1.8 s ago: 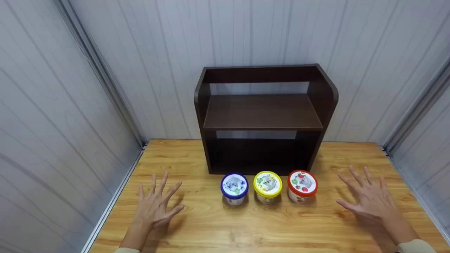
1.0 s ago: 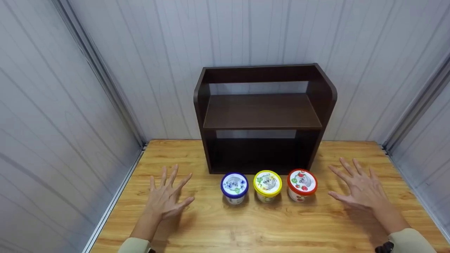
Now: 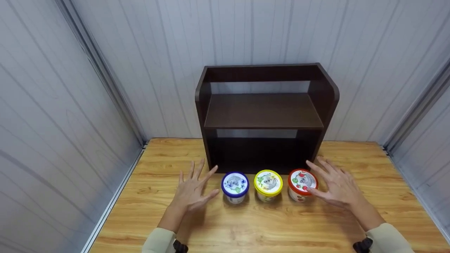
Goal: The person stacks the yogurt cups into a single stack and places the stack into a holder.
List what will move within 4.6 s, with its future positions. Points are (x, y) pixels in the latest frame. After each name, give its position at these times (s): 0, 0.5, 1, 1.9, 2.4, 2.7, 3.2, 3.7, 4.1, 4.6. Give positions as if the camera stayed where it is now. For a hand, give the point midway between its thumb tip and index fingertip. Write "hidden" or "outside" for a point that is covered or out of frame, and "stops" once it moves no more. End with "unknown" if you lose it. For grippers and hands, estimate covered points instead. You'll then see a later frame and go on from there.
yogurt cup with red lid: (302, 185) (302, 185) (302, 185) (302, 185) (303, 184) (303, 184) (306, 179) (307, 175) (305, 169) (300, 162)
left hand: (215, 177) (222, 178) (226, 179) (229, 181) stops
right hand: (305, 175) (302, 174) (302, 175) (300, 179) (299, 180) (299, 180) (303, 176) (303, 170) (301, 164) (297, 159)

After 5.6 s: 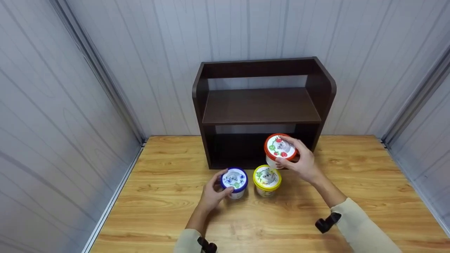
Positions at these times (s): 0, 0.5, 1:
yogurt cup with red lid: (280, 150) (266, 154) (257, 156)
right hand: (276, 147) (263, 150) (254, 152)

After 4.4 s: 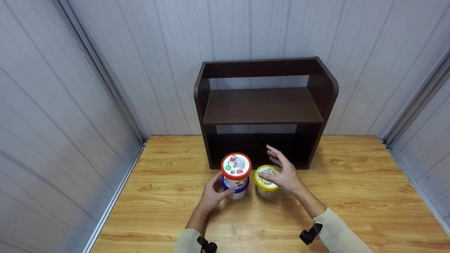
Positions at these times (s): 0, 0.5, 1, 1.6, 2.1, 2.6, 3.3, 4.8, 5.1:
yogurt cup with yellow lid: (266, 181) (266, 181) (267, 180) (267, 180) (268, 180) (268, 174) (267, 163) (259, 142) (254, 144)
right hand: (261, 159) (264, 167) (264, 174) (264, 177) (264, 177) (265, 171) (264, 159) (257, 138) (251, 140)

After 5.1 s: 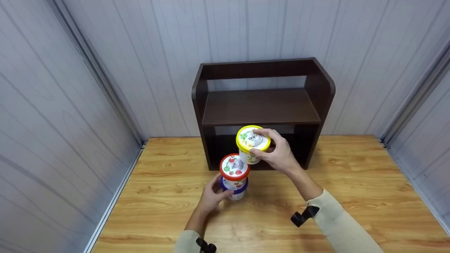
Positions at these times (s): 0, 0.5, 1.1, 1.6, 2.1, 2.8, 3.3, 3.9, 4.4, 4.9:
yogurt cup with yellow lid: (252, 144) (242, 149) (236, 153) stops
right hand: (250, 141) (239, 146) (232, 149) (230, 149) (230, 148) (243, 148) (246, 157) (245, 170) (243, 177) (240, 179)

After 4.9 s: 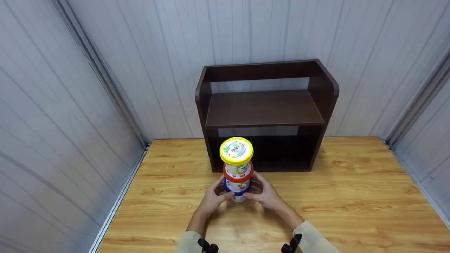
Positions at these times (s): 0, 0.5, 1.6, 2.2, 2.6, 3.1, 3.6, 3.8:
left hand: (228, 180) (228, 180) (228, 180) (223, 174) (216, 164) (205, 147) (197, 131) (195, 124)

